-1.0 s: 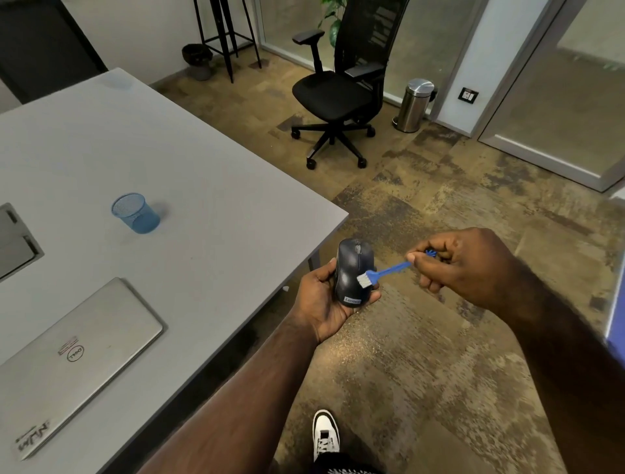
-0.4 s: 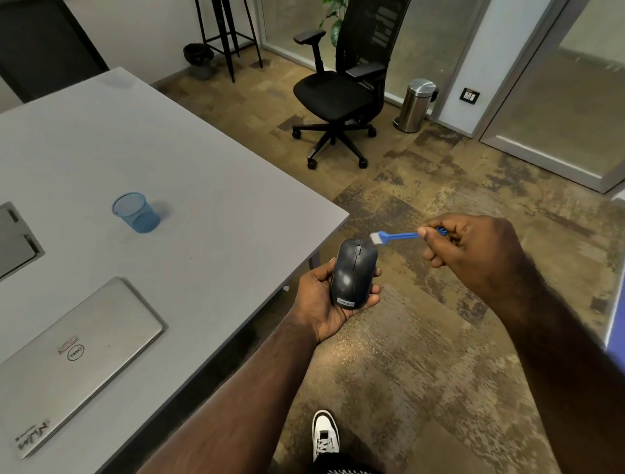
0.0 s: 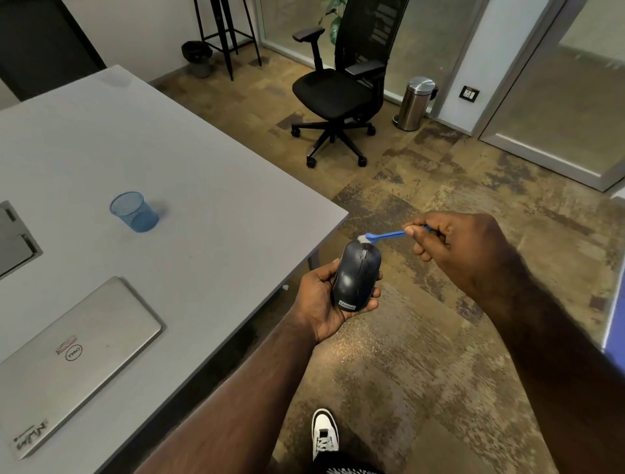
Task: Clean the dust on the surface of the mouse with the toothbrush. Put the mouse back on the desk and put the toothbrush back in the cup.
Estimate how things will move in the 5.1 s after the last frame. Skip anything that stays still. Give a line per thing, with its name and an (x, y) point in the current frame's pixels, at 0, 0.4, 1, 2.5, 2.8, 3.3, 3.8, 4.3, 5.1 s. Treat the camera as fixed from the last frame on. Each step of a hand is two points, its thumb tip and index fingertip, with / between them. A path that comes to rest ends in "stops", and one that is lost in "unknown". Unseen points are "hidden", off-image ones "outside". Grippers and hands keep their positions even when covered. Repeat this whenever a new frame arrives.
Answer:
black computer mouse: (355, 276) (355, 274) (341, 266) (201, 272) (187, 264) stops
blue toothbrush: (394, 234) (397, 236) (385, 276) (201, 243) (186, 240) (185, 242) (188, 245) (190, 232) (117, 199)
left hand: (341, 265)/(370, 271) (341, 263)/(370, 267) (329, 258)/(360, 258) (193, 274)/(194, 267) (179, 266)/(179, 261) (181, 263)/(182, 262) (183, 262)/(184, 264) (148, 280)/(150, 274) (75, 316)/(66, 312)
right hand: (412, 227)/(404, 223) (414, 229)/(405, 226) (402, 265)/(395, 263) (217, 248)/(209, 250) (199, 243)/(196, 245) (196, 244)/(194, 245) (197, 245)/(199, 247) (201, 235)/(195, 234) (120, 193)/(123, 190)

